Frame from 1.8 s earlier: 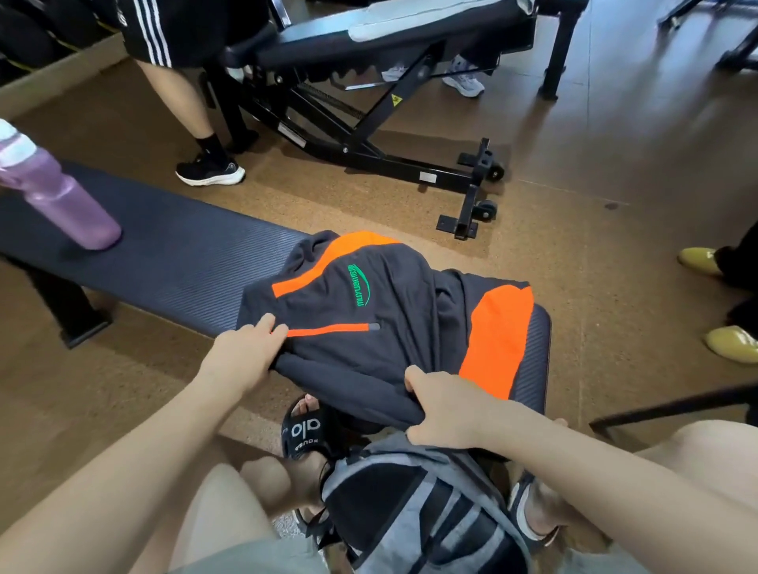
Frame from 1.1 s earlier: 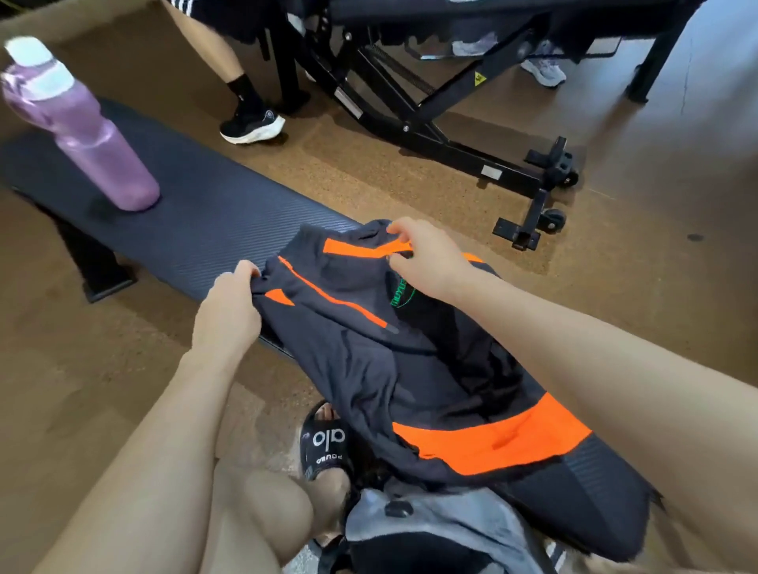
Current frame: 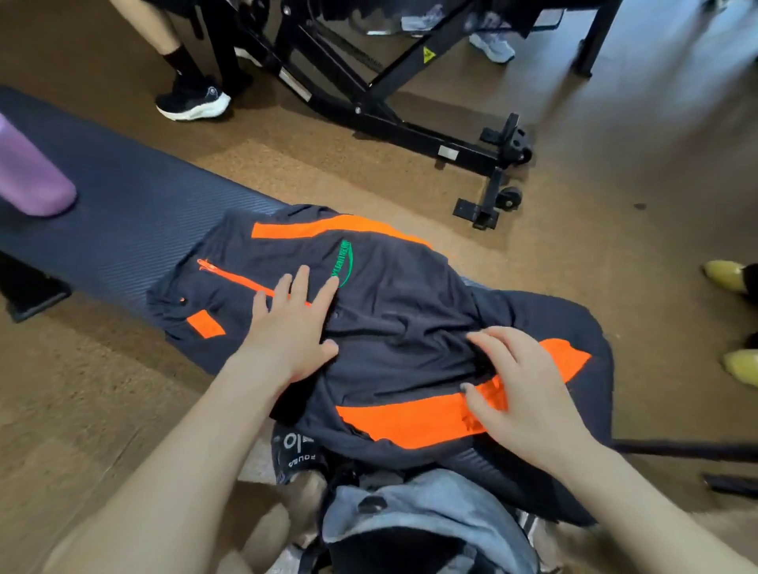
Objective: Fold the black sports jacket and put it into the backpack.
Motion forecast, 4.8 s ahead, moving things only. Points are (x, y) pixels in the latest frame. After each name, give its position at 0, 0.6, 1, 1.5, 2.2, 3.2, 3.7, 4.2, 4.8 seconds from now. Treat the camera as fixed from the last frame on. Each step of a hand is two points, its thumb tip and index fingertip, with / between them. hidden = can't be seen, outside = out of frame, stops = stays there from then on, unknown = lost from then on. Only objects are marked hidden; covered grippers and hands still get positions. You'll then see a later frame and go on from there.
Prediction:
black and orange sports jacket: (379, 337) (402, 362) (394, 377) (375, 367) (393, 344) (389, 341) (405, 364) (431, 375) (432, 366)
left hand: (334, 336)/(334, 273) (359, 329)/(368, 280) (373, 313)/(367, 279) (375, 321)/(357, 274) (377, 332)/(348, 268) (453, 377)/(441, 300) (502, 496)/(485, 410) (562, 497)/(539, 495) (526, 487)/(528, 483)
right hand: (469, 387)/(470, 342) (492, 500)/(469, 426) (473, 287)/(467, 277) (409, 303)/(396, 292) (493, 175)/(487, 178) (534, 373)/(563, 349) outside (560, 395)/(580, 405) (602, 409)/(604, 409)

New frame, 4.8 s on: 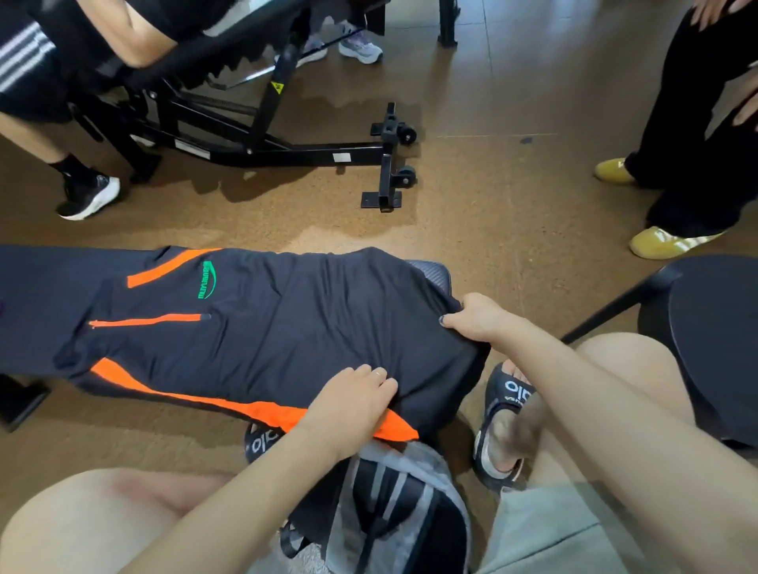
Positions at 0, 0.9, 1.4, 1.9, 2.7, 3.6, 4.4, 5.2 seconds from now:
black and orange sports jacket: (284, 331) (249, 334) (254, 335) (283, 330) (260, 348) (256, 353) (279, 359) (286, 350)
left hand: (378, 395)/(382, 392) (294, 309)/(318, 308) (381, 336)/(386, 328) (393, 383)/(363, 342) (374, 457)/(363, 424) (351, 433)/(348, 432) (362, 459)/(354, 442) (222, 385)/(214, 394)
right hand: (441, 318)/(452, 318) (380, 327)/(399, 306) (426, 255)/(415, 253) (465, 195)/(454, 209) (375, 434)/(381, 430) (426, 438)/(420, 407) (475, 429)/(488, 407) (399, 418)/(384, 411)

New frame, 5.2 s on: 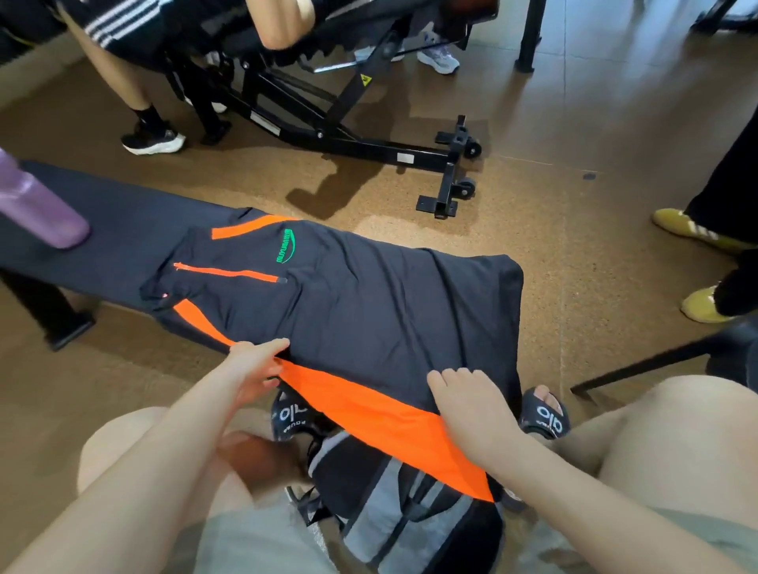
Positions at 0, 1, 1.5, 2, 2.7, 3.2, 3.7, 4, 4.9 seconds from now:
black and orange sports jacket: (355, 325) (356, 320) (340, 311) (317, 308) (320, 300) (325, 307) (309, 291) (315, 294) (325, 297)
left hand: (288, 346)/(278, 354) (188, 321)/(163, 323) (163, 294)/(157, 311) (123, 285)/(137, 310) (243, 283)/(220, 246) (245, 284)/(220, 246) (246, 265)/(222, 248) (241, 262)/(213, 238) (241, 258)/(227, 234)
right hand: (455, 413)/(443, 403) (311, 380)/(289, 338) (228, 283)/(233, 264) (190, 253)/(187, 234) (251, 227)/(258, 245) (297, 244)/(297, 245) (269, 235)/(262, 229) (268, 254)/(267, 216) (322, 171)/(317, 165)

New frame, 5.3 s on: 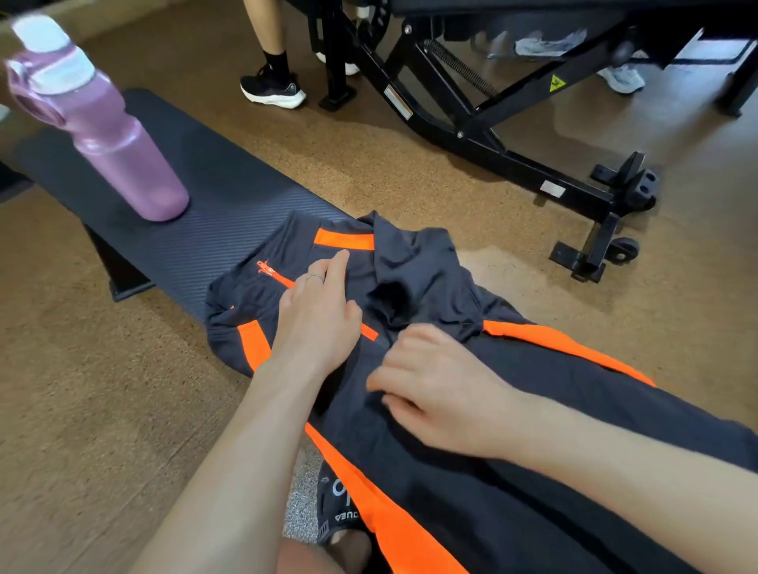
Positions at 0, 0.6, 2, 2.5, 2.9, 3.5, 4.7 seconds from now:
black and orange sports jacket: (462, 414) (470, 419) (489, 437) (487, 444) (482, 428) (479, 430) (494, 435)
left hand: (350, 298)/(338, 247) (377, 296)/(369, 301) (412, 283)/(386, 264) (405, 258)/(400, 273) (386, 236)/(387, 235) (386, 212)/(369, 208) (360, 229)/(355, 210)
right hand: (395, 382)/(384, 382) (452, 302)/(442, 297) (503, 376)/(486, 338) (514, 336)/(513, 304) (531, 305)/(515, 295) (520, 309)/(522, 291) (517, 344)/(513, 323)

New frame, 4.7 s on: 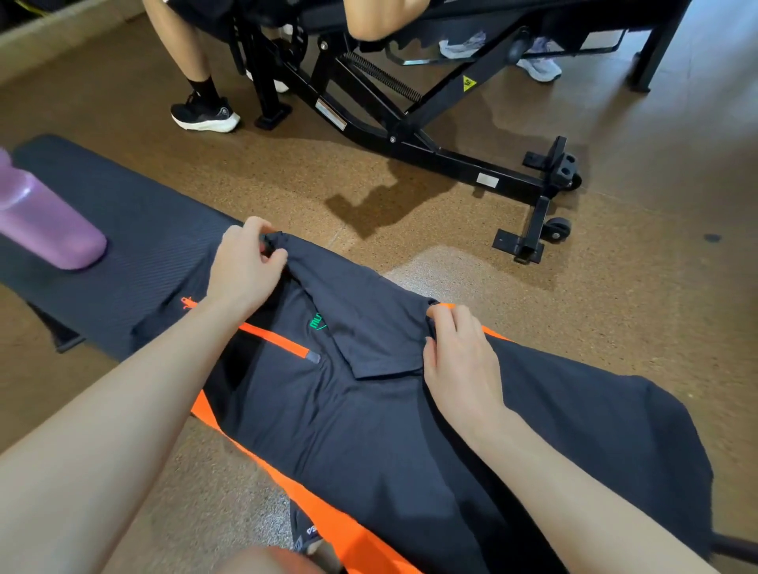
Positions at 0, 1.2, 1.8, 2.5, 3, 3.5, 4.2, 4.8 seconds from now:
black and orange sports jacket: (426, 426) (441, 452) (429, 459) (420, 529) (415, 545) (423, 491) (427, 453) (426, 446)
left hand: (279, 249)/(273, 231) (221, 442)/(170, 390) (188, 529)/(206, 502) (184, 539)/(210, 532) (213, 477)/(221, 482) (197, 438)/(197, 405) (169, 393)/(172, 391) (215, 364)/(176, 331)
right hand: (435, 338)/(431, 318) (338, 567)/(307, 527) (326, 544)/(303, 511) outside outside (338, 402)/(351, 428) (377, 366)/(387, 348) (401, 373)/(380, 340)

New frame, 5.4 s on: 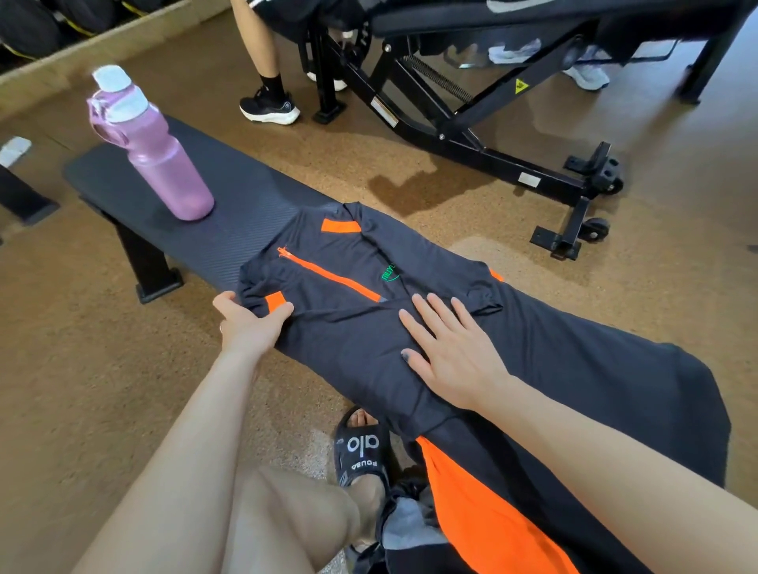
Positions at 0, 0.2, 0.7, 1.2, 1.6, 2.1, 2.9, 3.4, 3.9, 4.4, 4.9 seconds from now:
black and orange sports jacket: (480, 373) (474, 369) (456, 350) (449, 345) (503, 369) (553, 440) (574, 450) (559, 445) (558, 445) (563, 453) (562, 461)
left hand: (292, 303)/(236, 293) (290, 302)/(233, 294) (282, 323)/(249, 292) (276, 302)/(264, 273) (374, 300)/(373, 240) (655, 551)/(689, 527) (635, 565)/(622, 553) (464, 405)/(427, 368) (459, 385)/(434, 388) (451, 428)/(440, 434) (452, 489)/(446, 474)
right hand: (405, 348)/(405, 307) (395, 320)/(393, 283) (353, 225)/(344, 202) (361, 222)/(349, 221) (416, 191)/(417, 175) (686, 389)/(669, 368) (702, 410)/(713, 387) (683, 410)/(713, 398) (691, 412)/(730, 421) (687, 500)/(698, 520) outside

